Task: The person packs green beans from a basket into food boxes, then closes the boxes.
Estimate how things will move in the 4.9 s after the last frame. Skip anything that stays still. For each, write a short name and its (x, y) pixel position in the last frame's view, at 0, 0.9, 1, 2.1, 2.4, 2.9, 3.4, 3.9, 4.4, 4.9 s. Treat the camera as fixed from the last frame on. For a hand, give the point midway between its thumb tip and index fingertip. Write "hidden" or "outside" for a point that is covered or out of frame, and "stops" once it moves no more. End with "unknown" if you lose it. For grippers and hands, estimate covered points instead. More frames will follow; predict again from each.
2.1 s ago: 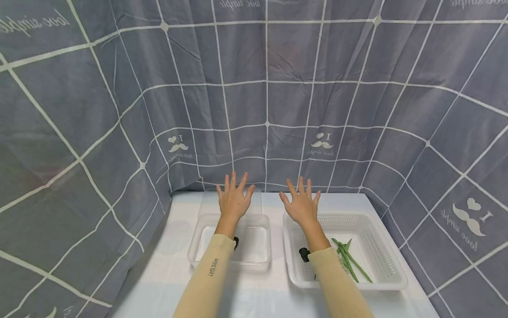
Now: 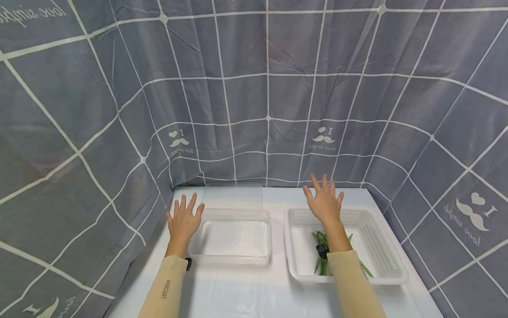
green bean: (362, 264) (362, 264) (362, 264) (362, 264) (362, 264) (362, 264) (362, 264) (362, 264) (362, 264) (355, 254)
left hand: (195, 199) (197, 213) (197, 214) stops

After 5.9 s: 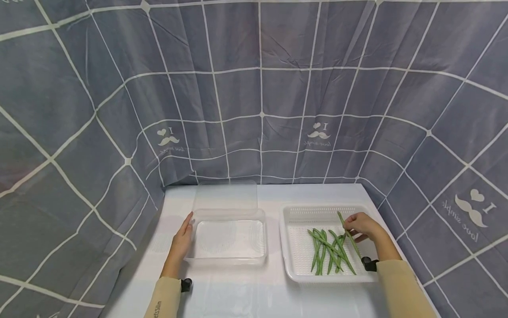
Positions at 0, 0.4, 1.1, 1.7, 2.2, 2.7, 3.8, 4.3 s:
green bean: (350, 236) (345, 229) (324, 221) (309, 218) (295, 217) (275, 218) (251, 226) (245, 231)
right hand: (342, 228) (338, 220) (316, 211) (301, 209) (287, 208) (268, 211) (244, 219) (238, 225)

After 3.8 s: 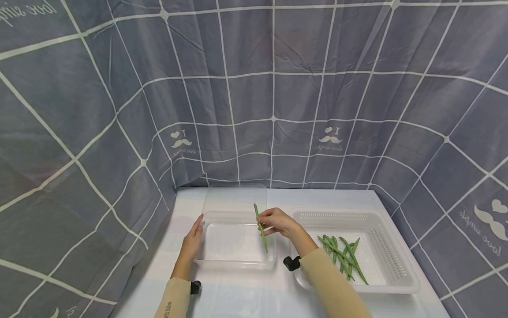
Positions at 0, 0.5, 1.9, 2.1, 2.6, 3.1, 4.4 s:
green bean: (261, 228) (255, 233) (254, 241) stops
right hand: (254, 221) (248, 227) (247, 238) (248, 241) (247, 242) (247, 243) (241, 230)

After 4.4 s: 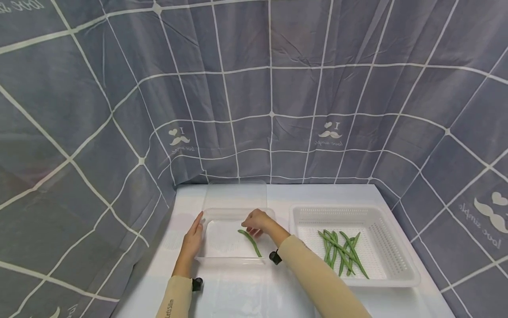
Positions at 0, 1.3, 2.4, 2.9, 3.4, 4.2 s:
right hand: (241, 227) (265, 197) (294, 190) (308, 192) (320, 196) (346, 208)

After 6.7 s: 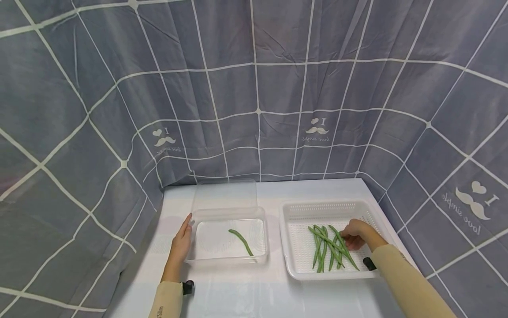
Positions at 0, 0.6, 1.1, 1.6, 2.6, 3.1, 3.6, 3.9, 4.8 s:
green bean: (341, 246) (338, 241) (335, 237) (334, 233) (326, 221) (318, 218) (308, 213) (302, 212) (287, 211)
right hand: (342, 239) (338, 237) (334, 235) (331, 227) (319, 214) (310, 208) (299, 203) (293, 202) (279, 201)

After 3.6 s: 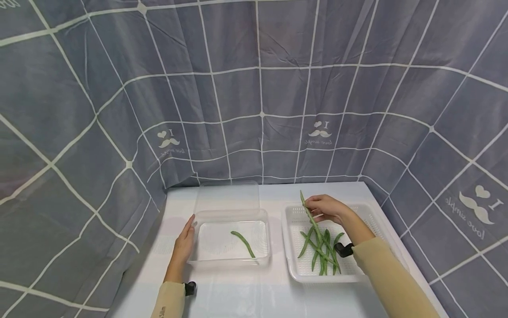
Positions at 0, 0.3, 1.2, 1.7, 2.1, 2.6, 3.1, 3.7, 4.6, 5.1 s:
green bean: (310, 216) (305, 214) (290, 213) (278, 212) (270, 213) (262, 213) (254, 220) (248, 226) (244, 234) (242, 238)
right hand: (302, 205) (296, 204) (282, 203) (270, 202) (262, 204) (255, 206) (246, 212) (238, 220) (235, 230) (234, 235)

